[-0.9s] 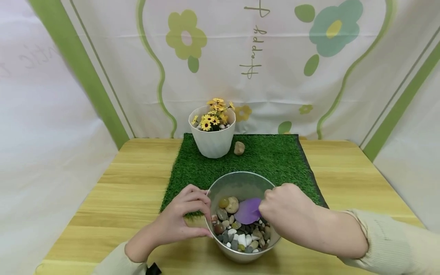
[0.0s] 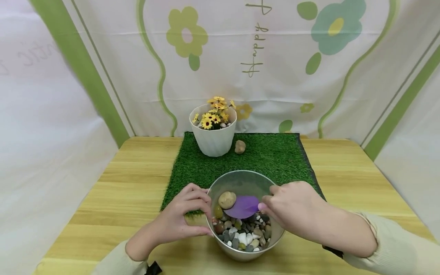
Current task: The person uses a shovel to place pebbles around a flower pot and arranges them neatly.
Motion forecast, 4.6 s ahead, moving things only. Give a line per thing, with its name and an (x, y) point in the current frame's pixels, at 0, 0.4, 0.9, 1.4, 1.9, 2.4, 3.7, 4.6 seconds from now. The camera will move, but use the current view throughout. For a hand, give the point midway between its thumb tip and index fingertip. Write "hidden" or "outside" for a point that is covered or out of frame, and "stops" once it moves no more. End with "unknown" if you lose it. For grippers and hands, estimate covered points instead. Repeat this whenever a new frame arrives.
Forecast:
purple garden trowel with pink handle: (245, 207) (242, 210) (243, 208) (249, 200) (258, 187) (261, 167) (250, 158) (243, 163)
large oval tan pebble: (228, 200) (225, 200) (224, 197) (230, 187) (237, 173) (243, 154) (238, 150) (236, 158)
right hand: (268, 212) (265, 214) (268, 214) (278, 208) (294, 197) (295, 177) (266, 162) (256, 167)

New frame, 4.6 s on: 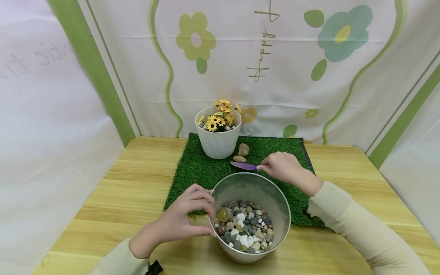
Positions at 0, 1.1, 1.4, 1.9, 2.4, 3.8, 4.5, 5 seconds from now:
purple garden trowel with pink handle: (246, 166) (266, 162) (268, 158) (273, 154) (260, 199) (249, 217) (248, 219) (243, 220)
left hand: (214, 231) (213, 231) (214, 231) (214, 231) (211, 236) (215, 206) stops
right hand: (260, 170) (284, 169) (290, 165) (308, 167) (297, 206) (272, 217) (275, 217) (265, 221)

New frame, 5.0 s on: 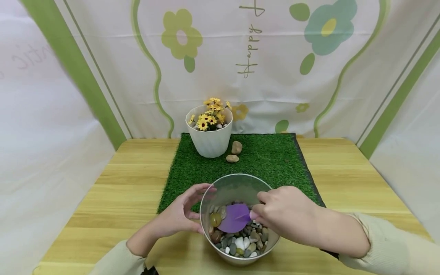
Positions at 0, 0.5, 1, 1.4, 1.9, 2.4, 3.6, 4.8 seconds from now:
purple garden trowel with pink handle: (236, 218) (237, 218) (240, 211) (245, 205) (253, 194) (260, 176) (259, 157) (269, 148)
bunch of amber and grey pebbles: (217, 216) (216, 216) (216, 206) (222, 198) (231, 188) (238, 169) (246, 152) (244, 154)
right hand: (257, 218) (258, 219) (267, 214) (274, 210) (286, 201) (293, 184) (276, 161) (285, 150)

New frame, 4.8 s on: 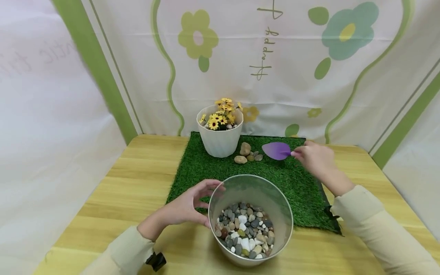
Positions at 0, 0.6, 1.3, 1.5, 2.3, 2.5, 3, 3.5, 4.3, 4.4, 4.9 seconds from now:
purple garden trowel with pink handle: (278, 151) (283, 141) (268, 152) (256, 176) (261, 218) (263, 221) (262, 223) (255, 228) (260, 230) (255, 231) (253, 229)
bunch of small white, beige and grey pebbles: hidden hidden hidden hidden hidden hidden (254, 243) (249, 245) (249, 244) (241, 245) (235, 240)
right hand: (295, 154) (305, 149) (302, 160) (291, 176) (271, 195) (273, 200) (273, 201) (267, 209) (274, 218) stops

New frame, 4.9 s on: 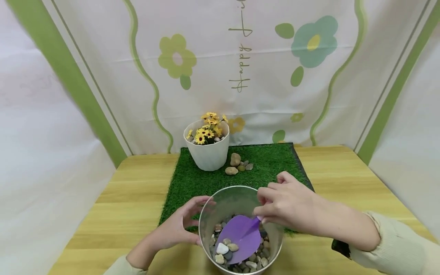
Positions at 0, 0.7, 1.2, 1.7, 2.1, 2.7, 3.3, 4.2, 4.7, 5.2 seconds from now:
purple garden trowel with pink handle: (241, 237) (248, 210) (253, 185) (258, 166) (259, 166) (257, 168) (266, 161) (265, 153) (245, 181) (243, 210)
bunch of small white, beige and grey pebbles: (225, 251) (224, 223) (229, 193) (236, 168) (243, 166) (243, 172) stops
right hand: (259, 222) (268, 200) (277, 178) (276, 164) (275, 164) (269, 164) (280, 158) (289, 153) (274, 178) (265, 200)

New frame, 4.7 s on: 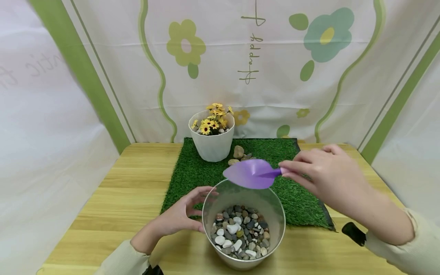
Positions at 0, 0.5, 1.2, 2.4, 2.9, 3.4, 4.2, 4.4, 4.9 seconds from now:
purple garden trowel with pink handle: (253, 174) (248, 203) (248, 209) (245, 224) (241, 226) (238, 226) (239, 220) (239, 218) (243, 206)
bunch of mostly white pebbles: (234, 227) (234, 227) (234, 227) (234, 231) (232, 230) (229, 229) (227, 224) (228, 222) (231, 208)
right hand: (284, 173) (271, 194) (269, 200) (266, 213) (256, 220) (250, 219) (258, 214) (258, 212) (267, 202)

